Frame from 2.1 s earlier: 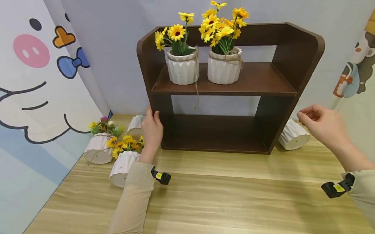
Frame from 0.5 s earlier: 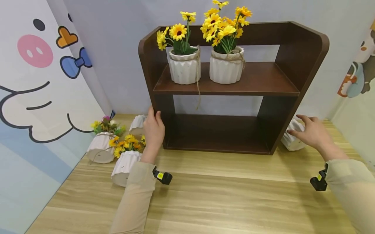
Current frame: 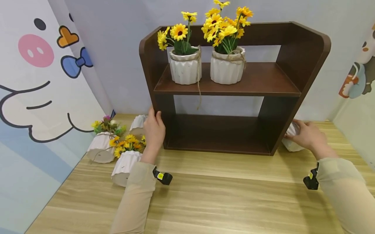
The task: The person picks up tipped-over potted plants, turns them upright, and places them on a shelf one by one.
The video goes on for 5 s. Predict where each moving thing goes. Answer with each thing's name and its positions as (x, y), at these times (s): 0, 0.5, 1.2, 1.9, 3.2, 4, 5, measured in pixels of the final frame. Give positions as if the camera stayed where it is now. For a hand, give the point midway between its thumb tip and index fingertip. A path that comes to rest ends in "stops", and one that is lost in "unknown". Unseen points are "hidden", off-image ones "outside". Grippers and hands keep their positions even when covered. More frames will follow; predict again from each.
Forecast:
white pot with sunflowers and roses: (293, 135) (294, 135) (299, 136) (302, 140) (308, 146) (308, 147) (316, 136)
right hand: (280, 126) (280, 126) (290, 132) (298, 141) (305, 142) (297, 142) (307, 134)

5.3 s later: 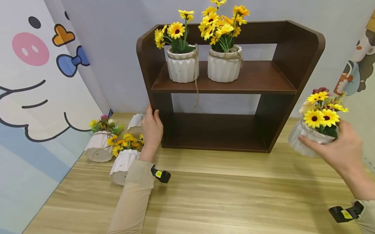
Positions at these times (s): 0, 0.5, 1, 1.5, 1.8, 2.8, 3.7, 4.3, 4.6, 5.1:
white pot with sunflowers and roses: (313, 129) (318, 121) (309, 108) (285, 87) (277, 74) (266, 60) (263, 54) stops
right hand: (306, 128) (307, 120) (297, 107) (274, 91) (270, 75) (260, 59) (262, 55) (281, 72) (294, 84) (288, 88)

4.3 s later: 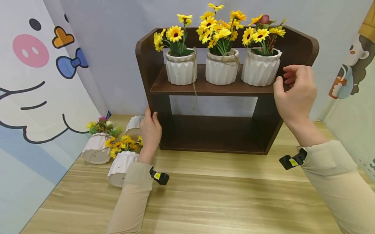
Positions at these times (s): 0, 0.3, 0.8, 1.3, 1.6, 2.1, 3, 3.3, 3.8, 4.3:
white pot with yellow and orange sunflowers: (122, 162) (122, 162) (122, 162) (122, 162) (122, 162) (127, 163) (128, 163) (128, 163) (130, 157) (135, 153)
left hand: (154, 109) (154, 110) (154, 112) (148, 124) (143, 136) (137, 148) (134, 154) (132, 154) (131, 152) (133, 159)
right hand: (277, 75) (290, 86) (284, 90) (282, 98) stops

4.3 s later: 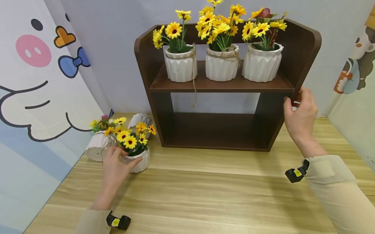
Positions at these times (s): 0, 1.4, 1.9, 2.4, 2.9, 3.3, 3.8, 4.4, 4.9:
white pot with yellow and orange sunflowers: (135, 151) (134, 148) (134, 148) (147, 156) (168, 153) (189, 145) (203, 138) (216, 135) (229, 129)
left hand: (135, 156) (134, 146) (135, 146) (148, 151) (167, 150) (185, 143) (198, 137) (213, 131) (224, 125)

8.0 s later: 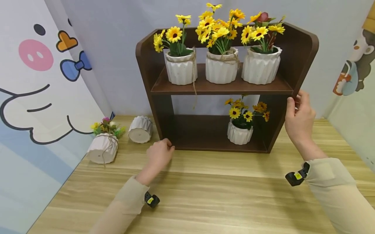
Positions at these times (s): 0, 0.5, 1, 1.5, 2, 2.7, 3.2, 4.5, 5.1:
left hand: (171, 144) (140, 137) (119, 137) (115, 136) (113, 137) (106, 138) (110, 138) (108, 142) (112, 139)

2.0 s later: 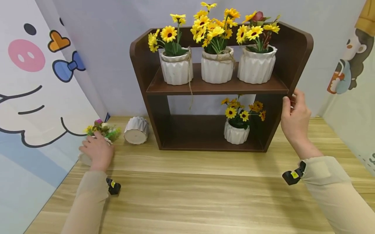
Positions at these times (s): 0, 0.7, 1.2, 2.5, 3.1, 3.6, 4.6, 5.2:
white pot with multicolored flowers: (98, 145) (98, 144) (104, 141) (103, 145) (104, 145) (115, 146) (154, 153) (184, 143)
left hand: (108, 138) (101, 139) (105, 140) (103, 144) (107, 140) (119, 143) (156, 148) (183, 141)

